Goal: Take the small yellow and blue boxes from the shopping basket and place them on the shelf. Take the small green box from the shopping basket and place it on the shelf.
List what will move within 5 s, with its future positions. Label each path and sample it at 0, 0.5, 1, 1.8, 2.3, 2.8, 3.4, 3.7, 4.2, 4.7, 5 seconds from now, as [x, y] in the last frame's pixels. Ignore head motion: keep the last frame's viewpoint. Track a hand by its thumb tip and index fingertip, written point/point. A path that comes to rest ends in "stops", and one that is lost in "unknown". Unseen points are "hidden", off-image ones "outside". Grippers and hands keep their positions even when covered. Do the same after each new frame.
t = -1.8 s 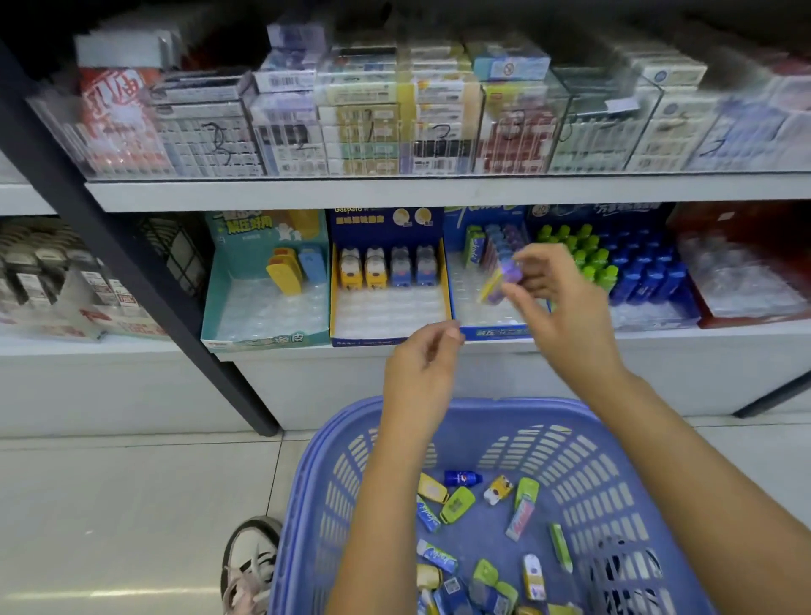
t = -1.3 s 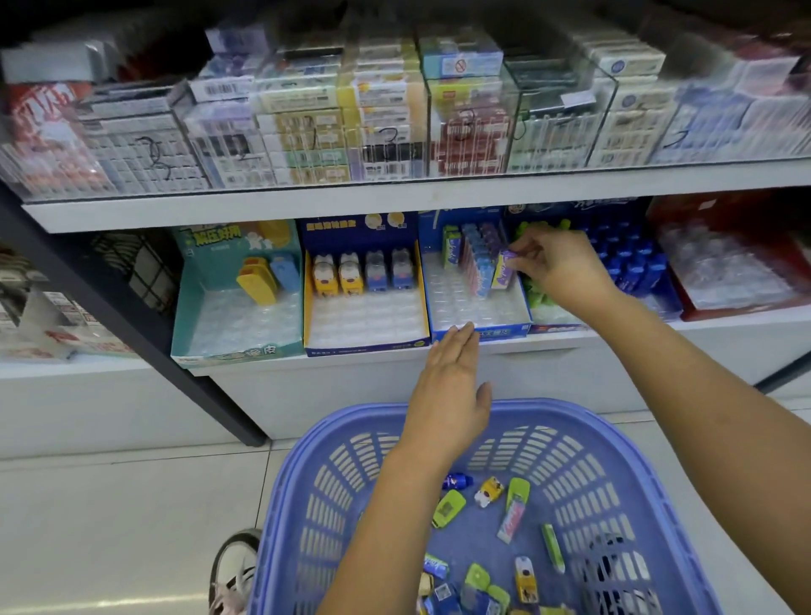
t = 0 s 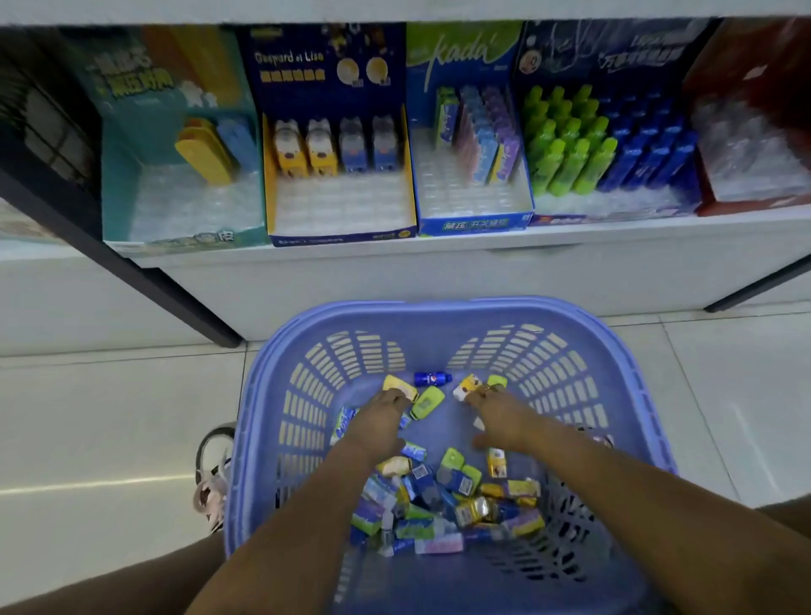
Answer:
blue cartoon eraser box: hidden hidden hidden [481, 371] [458, 298] [401, 159] [386, 164] stops
blue cartoon eraser box: hidden hidden hidden [467, 406] [444, 344] [345, 288] [329, 283] [321, 280] [332, 260] [341, 138] [342, 159]
pink and blue eraser box: [453, 432] [419, 446] [433, 422] [460, 375] [413, 299] [318, 263] [296, 257] [289, 256] [286, 254] [304, 255] [302, 258]
green and blue eraser box: hidden hidden hidden [418, 398] [420, 349] [332, 310] [317, 304] [313, 303] [323, 295] [300, 283] [299, 284]
left hand: [401, 439]/[410, 396] [410, 455]/[405, 416] [402, 460]/[409, 438] [427, 390]/[439, 388] [434, 299]/[458, 297] [332, 257]/[341, 238] [312, 256]/[320, 234] [304, 254]/[313, 235] [304, 252]/[301, 228] [316, 251]/[328, 249] [316, 254]/[327, 251]
right hand: [472, 443]/[463, 390] [424, 495]/[428, 436] [441, 496]/[433, 448] [453, 393]/[445, 387] [418, 291]/[420, 278] [401, 142]/[410, 155] [385, 153]/[381, 131] [349, 174]/[342, 146] [340, 275]/[329, 245] [343, 134]/[343, 106] [347, 159]/[341, 135]

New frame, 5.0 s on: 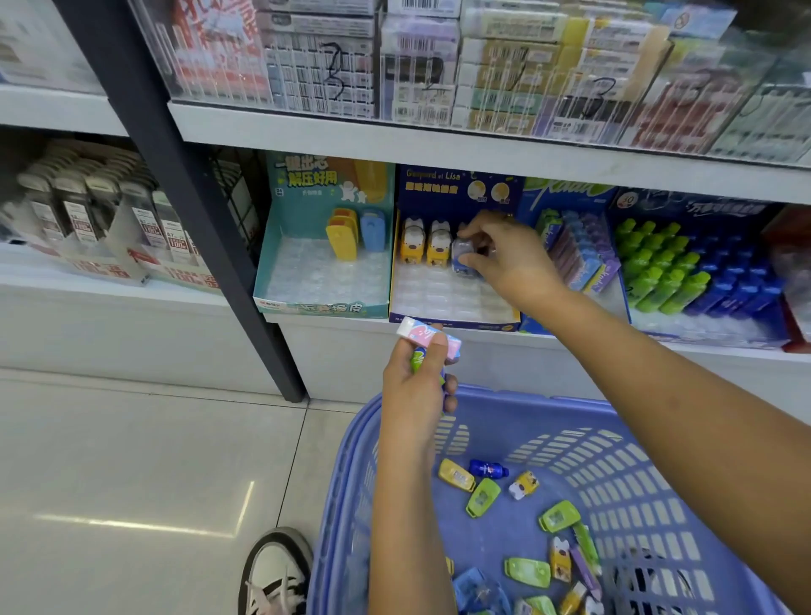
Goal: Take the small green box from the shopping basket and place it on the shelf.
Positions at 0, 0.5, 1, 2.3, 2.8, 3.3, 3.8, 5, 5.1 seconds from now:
pink and blue eraser box: [428, 339] [448, 339] [525, 331] [593, 287] [597, 281] stops
green and blue eraser box: [418, 360] [429, 359] [498, 357] [513, 389] [514, 368] [583, 289] [551, 230] [551, 243] [551, 243]
green and blue eraser box: hidden hidden [499, 367] [504, 373] [488, 353] [490, 346] [496, 338] [536, 337] [548, 314]
left hand: [439, 336]/[448, 335] [456, 337]/[453, 337] [525, 343]/[529, 351] [503, 351]/[533, 348] [484, 334]/[501, 320] [484, 338]/[500, 332] [490, 328]/[498, 320] [514, 316]/[515, 324] [512, 310]/[521, 321]
right hand: [464, 256]/[462, 237] [470, 261]/[467, 238] [544, 341]/[533, 334] [582, 263]/[587, 278] [516, 404]/[524, 351] [585, 261]/[586, 268] [562, 223]/[563, 227] [545, 355]/[539, 336] [554, 320]/[552, 303]

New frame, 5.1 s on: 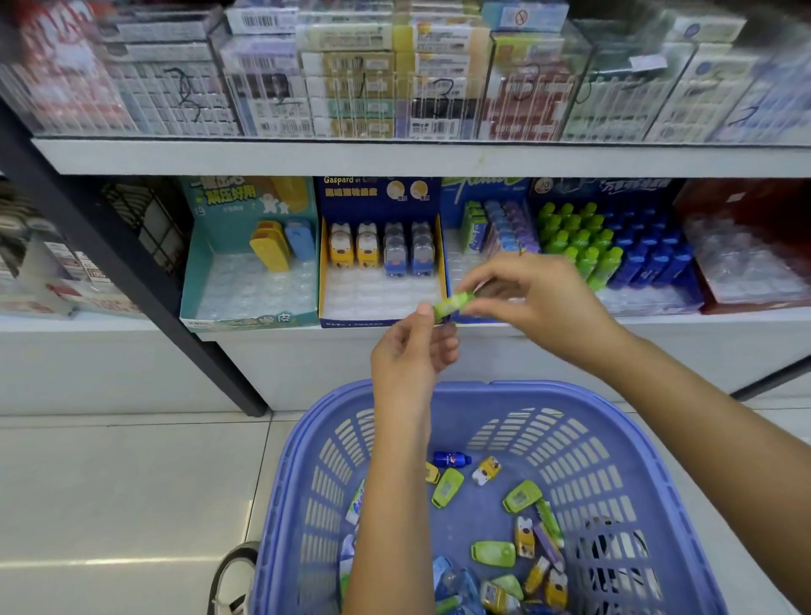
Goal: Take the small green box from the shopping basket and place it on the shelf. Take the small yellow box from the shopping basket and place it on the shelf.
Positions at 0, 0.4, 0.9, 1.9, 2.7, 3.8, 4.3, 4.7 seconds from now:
green and blue eraser box: [452, 304] [459, 208] [454, 217] stops
lime green eraser case: [493, 553] [493, 553] [493, 553] [493, 553] hidden [393, 268] [224, 222] [222, 220]
lime green eraser case: [506, 586] [506, 586] [506, 586] [506, 586] [499, 572] [330, 350] [183, 358] [179, 366]
lime green eraser case: [446, 488] [446, 488] [446, 488] [446, 488] hidden [290, 336] [149, 359] [154, 362]
left hand: [427, 304]/[440, 313] [443, 336]/[414, 297] [440, 335]/[416, 295] [440, 516]/[435, 487] [459, 500]/[453, 517] [271, 313]/[315, 330] [150, 336]/[171, 385] [151, 344]/[176, 391]
right hand: [460, 309]/[458, 293] [470, 200]/[471, 199] [459, 202]/[461, 206] [526, 576]/[477, 508] [512, 603]/[512, 578] [369, 255]/[353, 265] [215, 238]/[235, 204] [215, 233]/[204, 210]

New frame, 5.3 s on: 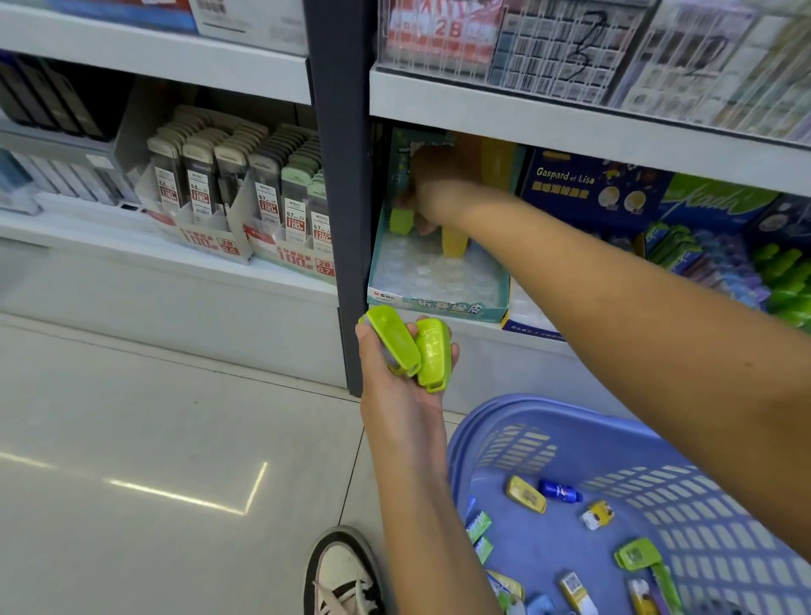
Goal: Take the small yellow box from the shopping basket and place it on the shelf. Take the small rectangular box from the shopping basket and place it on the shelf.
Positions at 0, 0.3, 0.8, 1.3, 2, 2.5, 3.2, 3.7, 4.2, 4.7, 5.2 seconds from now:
lime green eraser case: [433, 354] [432, 356] [439, 351] [443, 321] [430, 217] [430, 221] hidden hidden hidden [431, 220] [431, 220]
lime green eraser case: [393, 339] [394, 340] [397, 335] [399, 330] [406, 336] [414, 330] [425, 244] [400, 227] stops
left hand: [388, 325]/[399, 369] [388, 321]/[415, 353] [394, 323]/[400, 368] [373, 316]/[413, 298] [392, 326]/[416, 318] [401, 323]/[425, 317] [422, 277]/[420, 275] [448, 319]/[425, 278] [445, 318]/[422, 280] [527, 482]/[512, 480] [498, 559]/[462, 483]
right hand: [392, 207]/[410, 194] [390, 198]/[408, 201] [403, 198]/[419, 187] [448, 306]/[438, 281] [432, 206]/[430, 193] [435, 199]/[442, 200] [432, 246]/[425, 217] [412, 212]/[406, 207] [421, 220]/[409, 199] [589, 557]/[576, 529] [547, 578]/[531, 556]

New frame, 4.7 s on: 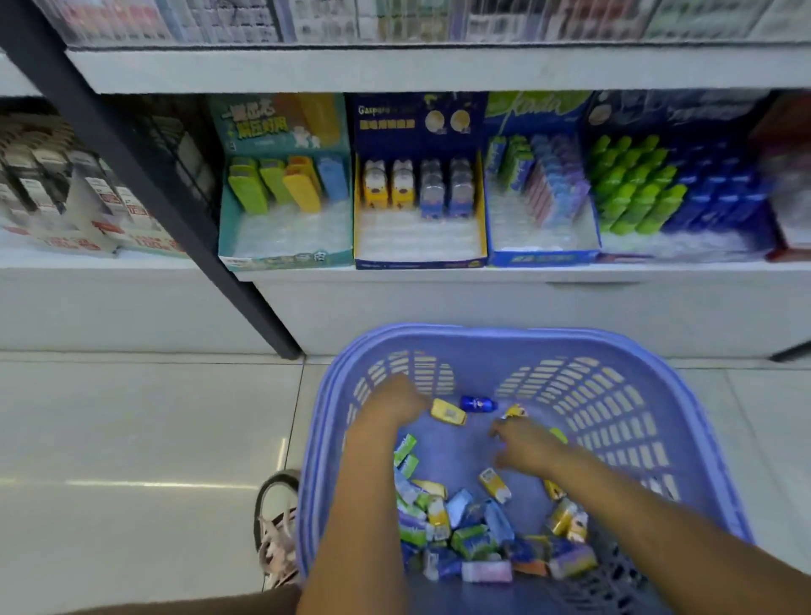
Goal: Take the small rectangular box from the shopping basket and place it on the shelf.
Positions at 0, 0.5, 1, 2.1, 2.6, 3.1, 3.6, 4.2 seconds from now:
light blue and pink eraser box: hidden hidden hidden [490, 372] [518, 278] [504, 287] [571, 207] [562, 216]
green and blue eraser box: hidden hidden hidden [518, 343] [459, 283] [475, 252] [476, 256] [482, 257]
green and blue eraser box: hidden hidden hidden [472, 398] [428, 355] [448, 330] stops
green and blue eraser box: hidden hidden hidden hidden [435, 319] [454, 288] stops
left hand: [424, 401]/[416, 402] [425, 471]/[392, 415] [406, 456]/[390, 415] [499, 346]/[515, 356] [447, 291]/[445, 288] [462, 259]/[464, 257] stops
right hand: [493, 453]/[488, 433] [464, 477]/[454, 463] [404, 491]/[414, 491] [501, 362]/[503, 355] [529, 276]/[512, 272] [493, 280]/[482, 287] [579, 200]/[580, 190] [566, 210]/[576, 200]

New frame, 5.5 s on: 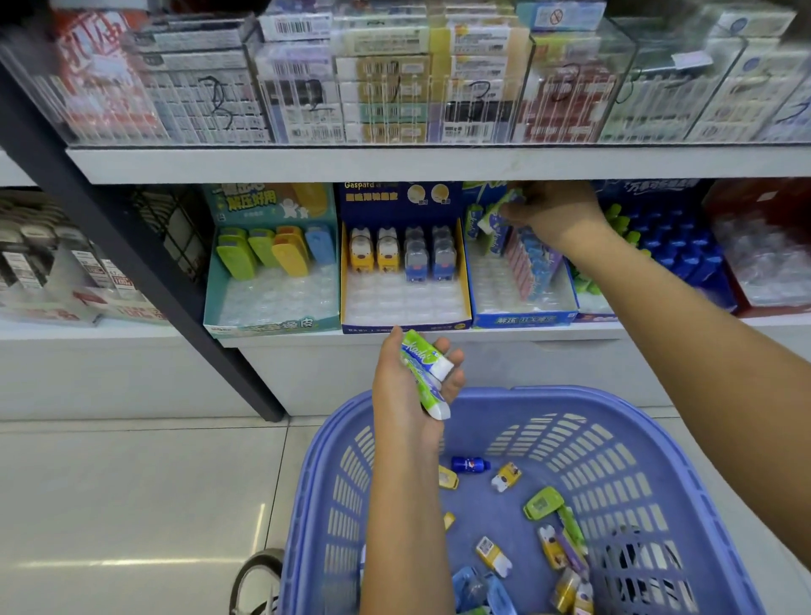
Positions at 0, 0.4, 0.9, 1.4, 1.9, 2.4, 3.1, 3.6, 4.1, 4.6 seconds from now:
green and blue eraser box: [498, 213] [476, 221] [477, 220] [475, 232] [477, 230] [477, 230] hidden hidden hidden hidden
green and blue eraser box: [430, 394] [436, 396] [435, 395] [428, 385] [435, 381] [512, 234] [477, 233] [479, 237] [479, 218] hidden
green and blue eraser box: [428, 354] [434, 352] [434, 352] [425, 344] [414, 330] [427, 324] [429, 326] [438, 318] [478, 262] [479, 234]
green and blue eraser box: [417, 365] [422, 364] [422, 364] [416, 359] [400, 344] [412, 336] [418, 336] [428, 338] [432, 326] [430, 336]
left hand: [405, 325]/[433, 333] [419, 328]/[440, 332] [421, 326]/[438, 327] [410, 325]/[433, 320] [399, 317]/[418, 306] [420, 312]/[428, 299] [428, 324]/[436, 306] [442, 330]/[449, 302] [454, 321]/[442, 286] [414, 316]/[452, 309]
right hand: [503, 207]/[513, 205] [479, 215]/[477, 204] [476, 217]/[474, 207] [472, 215]/[475, 219] [425, 377]/[441, 354] [508, 232]/[501, 225] [480, 229]/[485, 212] [473, 228]/[474, 219] [488, 243]/[483, 236] [483, 232]/[480, 219]

